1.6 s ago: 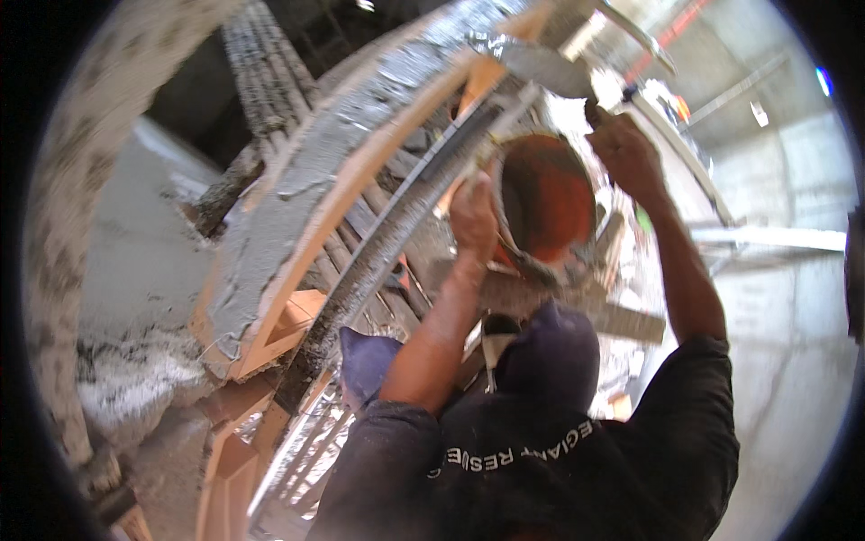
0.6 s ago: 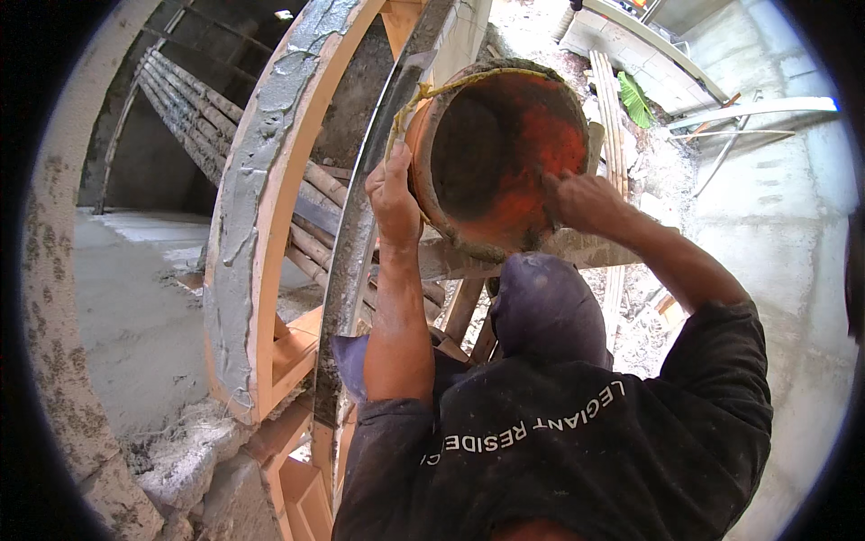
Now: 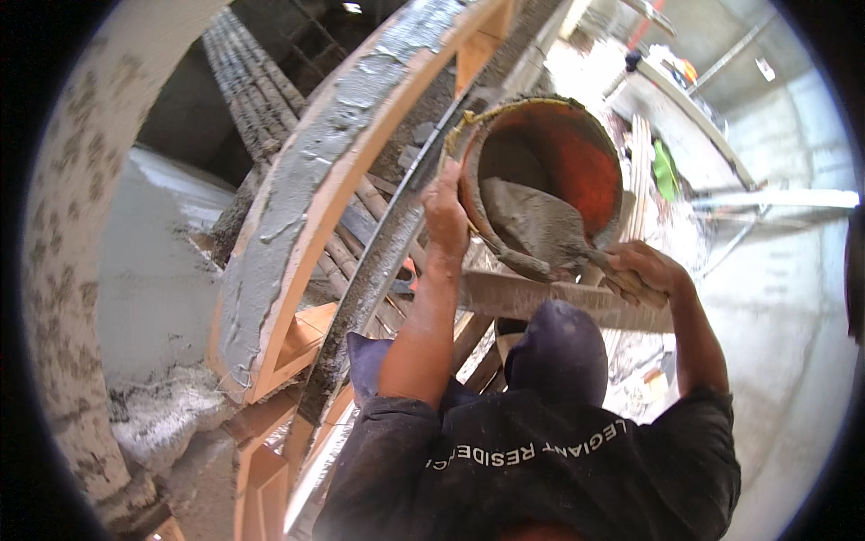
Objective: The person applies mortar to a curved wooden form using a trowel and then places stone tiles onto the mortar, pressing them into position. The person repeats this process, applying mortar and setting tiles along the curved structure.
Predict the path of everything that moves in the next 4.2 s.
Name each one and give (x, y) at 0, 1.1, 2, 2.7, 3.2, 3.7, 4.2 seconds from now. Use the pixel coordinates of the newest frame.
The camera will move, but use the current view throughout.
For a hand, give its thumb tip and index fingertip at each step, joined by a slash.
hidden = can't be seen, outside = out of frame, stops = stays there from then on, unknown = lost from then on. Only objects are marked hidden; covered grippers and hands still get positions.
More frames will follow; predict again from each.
orange mortar bucket: (543, 183) (529, 185) (551, 198) (535, 166) (538, 175) (535, 177) (530, 178)
wooden-handled trowel: (554, 235) (468, 33) (579, 189) (563, 223) (485, 32) (494, 11) (564, 67)
left hand: (447, 164)/(471, 170) (458, 165)/(479, 191) (468, 168)/(485, 159) (438, 158)/(464, 150) (454, 160)/(476, 157) (455, 164)/(475, 163) (449, 171)/(467, 169)
right hand: (614, 262)/(596, 265) (531, 70)/(515, 43) (603, 231)/(612, 223) (625, 254)/(608, 255) (533, 91)/(521, 65) (544, 58)/(532, 28) (595, 137)/(600, 105)

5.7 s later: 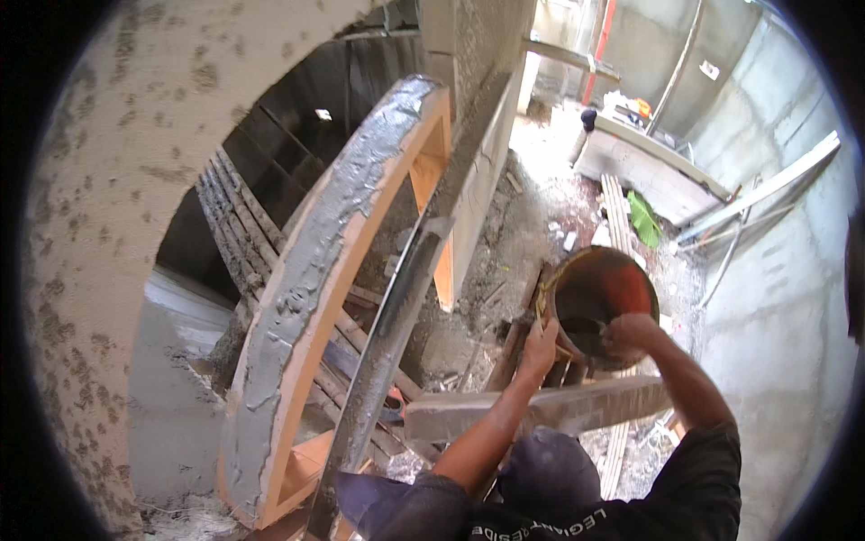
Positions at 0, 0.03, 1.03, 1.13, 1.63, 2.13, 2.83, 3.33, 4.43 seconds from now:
wooden-handled trowel: (592, 329) (594, 330) (613, 345) (608, 344) (600, 329) (622, 317) (697, 343) (774, 374) (816, 367)
large curved-edge stone block: (547, 408) (547, 408) (547, 408) (547, 408) (547, 408) (547, 408) (524, 411) (553, 422) (665, 363)
right hand: (615, 334)/(619, 333) (618, 334)/(622, 334) (630, 362)/(630, 356) (623, 368)/(622, 359) (634, 360)/(627, 356) (644, 370)/(638, 364) (692, 404)/(689, 387) (740, 437)/(746, 414) (773, 450)/(783, 420)

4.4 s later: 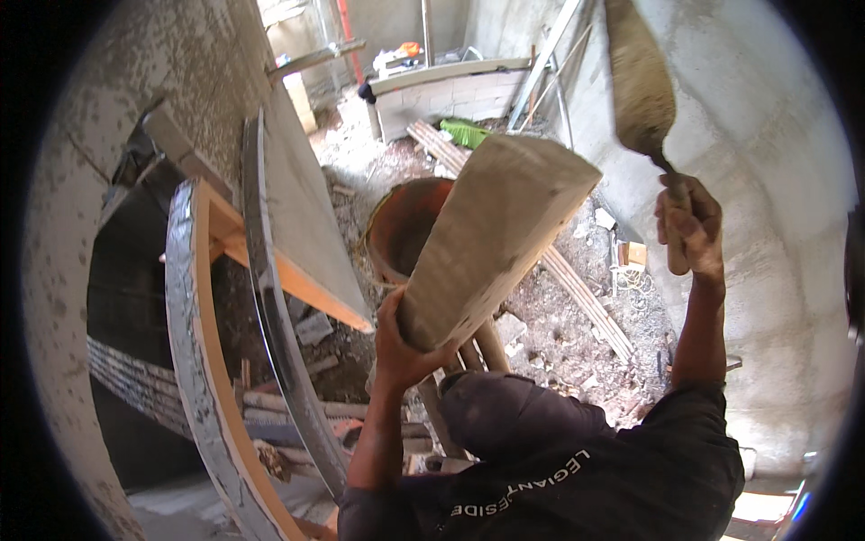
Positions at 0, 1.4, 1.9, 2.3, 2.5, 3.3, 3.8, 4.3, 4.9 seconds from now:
wooden-handled trowel: (645, 108) (537, 147) (593, 129) (447, 215) (430, 221) (439, 224) (407, 74) (399, 151) (452, 208)
large curved-edge stone block: (489, 237) (424, 247) (375, 255) (296, 295) (287, 323) (285, 318) (343, 272) (329, 282) (312, 284)
left hand: (453, 345)/(400, 289) (393, 350)/(343, 295) (360, 363)/(318, 313) (333, 392)/(308, 367) (332, 411)/(306, 390) (333, 414)/(308, 391) (352, 376)/(302, 333) (345, 373)/(292, 333) (345, 382)/(294, 344)
right hand: (671, 210)/(660, 179) (612, 214)/(593, 206) (633, 201)/(635, 202) (485, 212)/(489, 210) (450, 228)/(453, 227) (485, 217)/(486, 222) (529, 90)/(499, 62) (501, 154)/(474, 115) (499, 197)/(499, 190)

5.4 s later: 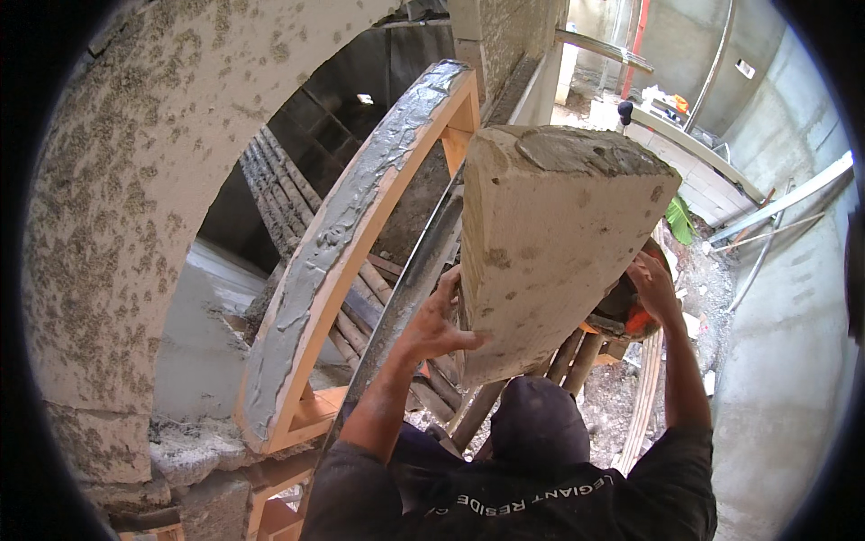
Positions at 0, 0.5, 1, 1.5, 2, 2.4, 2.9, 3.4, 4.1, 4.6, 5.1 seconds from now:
large curved-edge stone block: (554, 243) (562, 240) (563, 246) (542, 232) (538, 211) (551, 244) (529, 254) (403, 222) (330, 180) (335, 157) (350, 127)
left hand: (488, 339)/(471, 263) (511, 359)/(473, 295) (512, 364)/(470, 304) (499, 342)/(443, 264) (450, 197)/(467, 203) (489, 211)/(501, 231) (479, 462)/(445, 380) (352, 408)/(256, 390) (250, 337)/(187, 302) (271, 317)/(224, 290) (297, 249)/(245, 221)
right hand: (626, 279)/(631, 265) (575, 322)/(585, 297) (578, 312)/(583, 297) (602, 288)/(580, 278) (602, 275)/(570, 252) (551, 275)/(525, 261) (541, 252)/(499, 241) (481, 161)/(421, 164) (378, 136)/(402, 121) (333, 151)/(392, 113) (376, 91)/(422, 80)

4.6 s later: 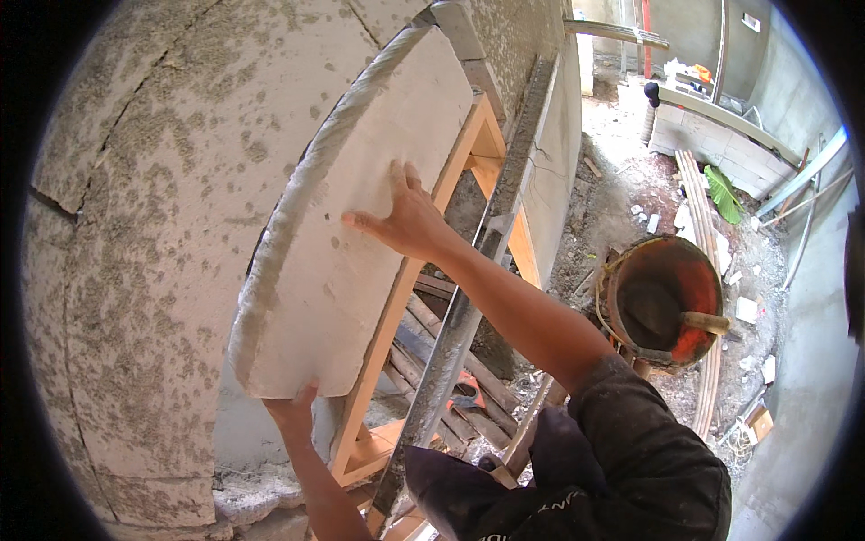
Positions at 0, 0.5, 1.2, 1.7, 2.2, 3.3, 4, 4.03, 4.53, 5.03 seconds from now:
large curved-edge stone block: (351, 223) (361, 189) (360, 190) (367, 185) (364, 201) (350, 202) (356, 204) (358, 204) (354, 212) (347, 237)
left hand: (316, 380)/(269, 357) (331, 317)/(278, 294) (336, 311)/(278, 292) (342, 302)/(287, 285) (351, 291)/(292, 276) (357, 292)/(307, 277) (363, 290)/(310, 278) (364, 290)/(311, 278) (356, 297)/(310, 272) (357, 290)/(307, 274)
right hand: (345, 223)/(402, 164) (377, 148)/(427, 119) (375, 144)/(426, 123) unknown

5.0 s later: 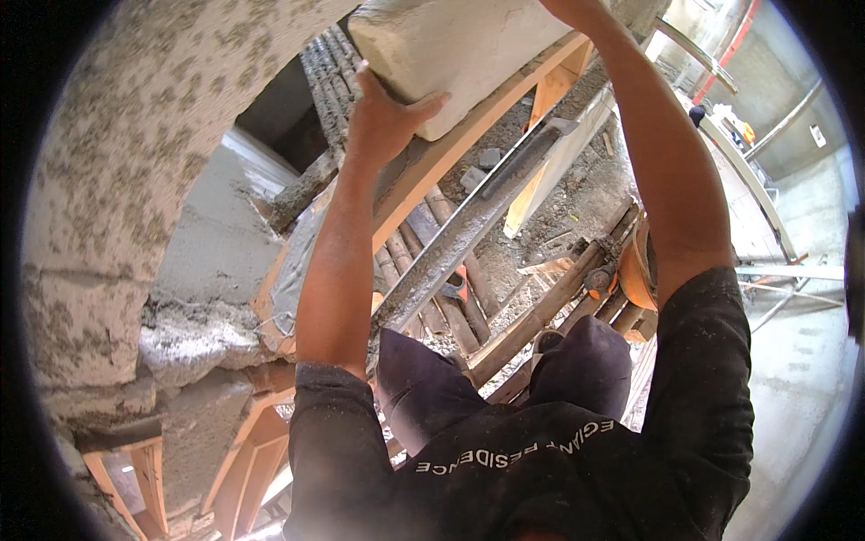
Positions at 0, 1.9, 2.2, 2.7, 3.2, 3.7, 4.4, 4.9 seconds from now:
large curved-edge stone block: (459, 47) hidden hidden (489, 42) (458, 49) stops
left hand: (443, 101)/(377, 72) (250, 342)/(248, 349) (225, 391)/(220, 390) (239, 363)/(235, 383) (292, 442)/(288, 444) (340, 506)/(350, 495) (322, 508)/(336, 498) (350, 517)/(354, 511)

